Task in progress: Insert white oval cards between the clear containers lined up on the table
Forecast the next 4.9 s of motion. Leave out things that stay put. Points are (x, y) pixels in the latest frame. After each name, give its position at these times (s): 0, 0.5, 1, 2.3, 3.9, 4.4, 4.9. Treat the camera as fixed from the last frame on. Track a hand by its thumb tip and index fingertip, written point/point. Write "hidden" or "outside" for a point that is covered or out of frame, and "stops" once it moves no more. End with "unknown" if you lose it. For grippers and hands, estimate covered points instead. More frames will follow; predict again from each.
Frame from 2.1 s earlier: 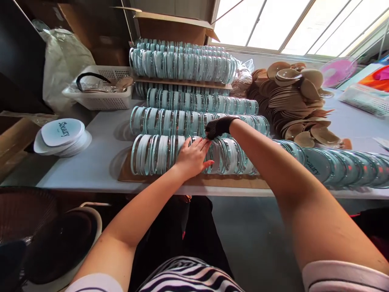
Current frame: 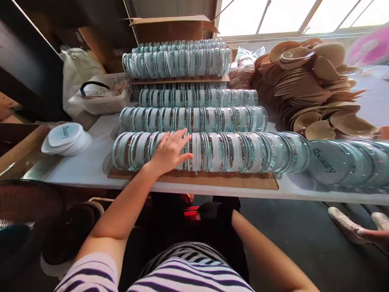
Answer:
row of clear oval containers: (204, 152) (204, 152) (204, 152) (204, 152) (200, 153) (179, 152) (179, 152)
brown cardboard sheet: (194, 178) (194, 178) (194, 178) (194, 178) (197, 179) (182, 178) (182, 178)
left hand: (193, 155)/(191, 137) (218, 157)/(214, 136) (212, 153)/(209, 139) (230, 163)/(231, 141) (105, 159)/(113, 162) (161, 156)/(160, 138) (230, 156)/(226, 137)
right hand: (194, 222)/(197, 220) (217, 132)/(217, 135) (211, 135)/(211, 133) (229, 136)/(229, 136) unknown

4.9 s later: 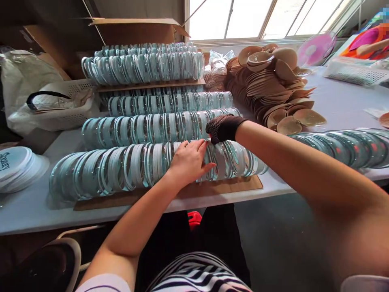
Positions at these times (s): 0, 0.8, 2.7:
left hand: (214, 164)/(207, 143) (212, 162)/(207, 143) (248, 163)/(245, 139)
right hand: (207, 140)/(209, 136) (224, 187)/(220, 181) (255, 136)/(255, 137)

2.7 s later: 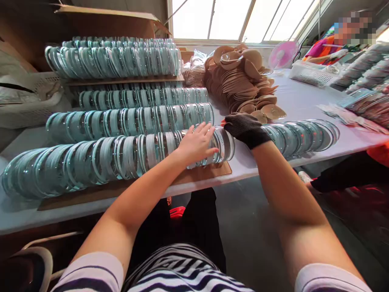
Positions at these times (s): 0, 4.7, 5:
stack of white oval cards: hidden outside (54, 192)
left hand: (216, 150)/(214, 129) outside (34, 203)/outside

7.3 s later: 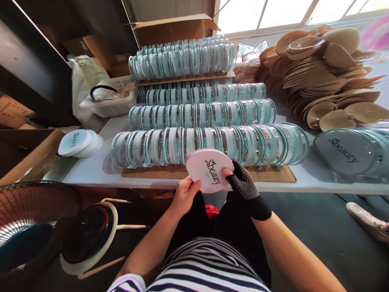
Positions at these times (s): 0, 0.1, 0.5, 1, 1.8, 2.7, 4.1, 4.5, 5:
stack of white oval cards: (210, 170) (213, 178) (214, 193) (217, 196) (221, 200) (213, 171) (294, 102) (295, 104) (299, 101)
left hand: (202, 182)/(206, 180) (203, 189)/(209, 185) (206, 194)/(212, 186) (212, 198)/(218, 187) (216, 203)/(218, 184) (211, 179)/(204, 167) (290, 109)/(282, 100) (291, 110)/(283, 100) (297, 109)/(292, 100)
right hand: (222, 168)/(224, 168) (224, 171)/(222, 172) (227, 179)/(220, 177) (233, 186)/(224, 183) (241, 189)/(228, 182) (236, 193)/(234, 178) (308, 149)/(304, 152) (296, 150)/(286, 149) (350, 103)/(349, 96)

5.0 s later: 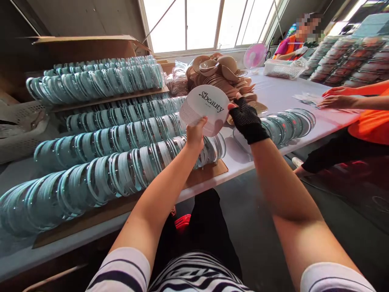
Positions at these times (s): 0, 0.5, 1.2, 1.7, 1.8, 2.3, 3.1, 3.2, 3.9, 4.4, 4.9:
stack of white oval cards: (205, 110) (186, 113) (180, 116) (182, 116) (182, 116) (180, 117) (164, 120) (163, 118) (164, 121) (163, 119) (153, 124)
white oval card: hidden (241, 113) (204, 153) (204, 157) hidden hidden hidden hidden hidden hidden hidden
white oval card: hidden hidden hidden hidden hidden hidden (198, 165) (189, 156) hidden hidden hidden
white oval card: hidden hidden hidden hidden hidden hidden hidden hidden hidden (197, 116) (187, 132)
left hand: (206, 117)/(201, 110) (189, 120)/(181, 113) (181, 120)/(173, 114) (181, 119)/(172, 113) (181, 120)/(171, 115) (182, 123)/(177, 119) (164, 124)/(158, 119) (163, 124)/(158, 120) (163, 125)/(155, 120) (167, 126)/(161, 122) (154, 130)/(147, 124)
right hand: (232, 108)/(232, 103) (247, 129)/(254, 112) (207, 147)/(209, 142) (206, 152)/(205, 154) (204, 157)/(201, 158) (204, 114)/(206, 99) (203, 164)/(204, 157) (194, 159)/(196, 153) (187, 161)/(187, 161) (193, 126)/(193, 126) unknown

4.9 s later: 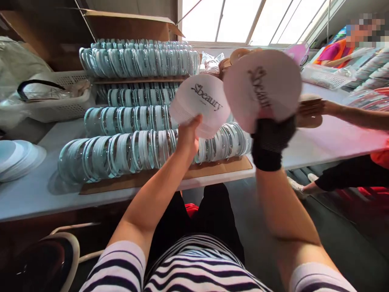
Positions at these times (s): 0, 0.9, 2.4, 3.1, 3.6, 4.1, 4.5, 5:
row of clear oval containers: (158, 151) (158, 151) (158, 151) (198, 143) (191, 146) stops
row of clear oval containers: (158, 118) (158, 118) (158, 118) (190, 111) (182, 113) stops
shorter row of clear oval containers: (165, 97) (165, 97) (165, 97) (191, 91) (183, 92) stops
brown cardboard sheet: (167, 175) (167, 175) (167, 175) (197, 166) (192, 168) stops
stack of white oval cards: (201, 106) (184, 105) (14, 171) (89, 157) (182, 153) (177, 138) (205, 102) (201, 106)
white oval card: (226, 121) (202, 142) hidden hidden hidden hidden hidden hidden
white oval card: hidden hidden hidden hidden hidden (272, 126) (234, 161) (214, 148)
left hand: (201, 112)/(194, 105) (186, 109)/(177, 102) (27, 179)/(22, 169) (79, 167)/(82, 159) (183, 161)/(175, 151) (178, 146)/(167, 135) (200, 107)/(197, 100) (199, 111)/(195, 106)

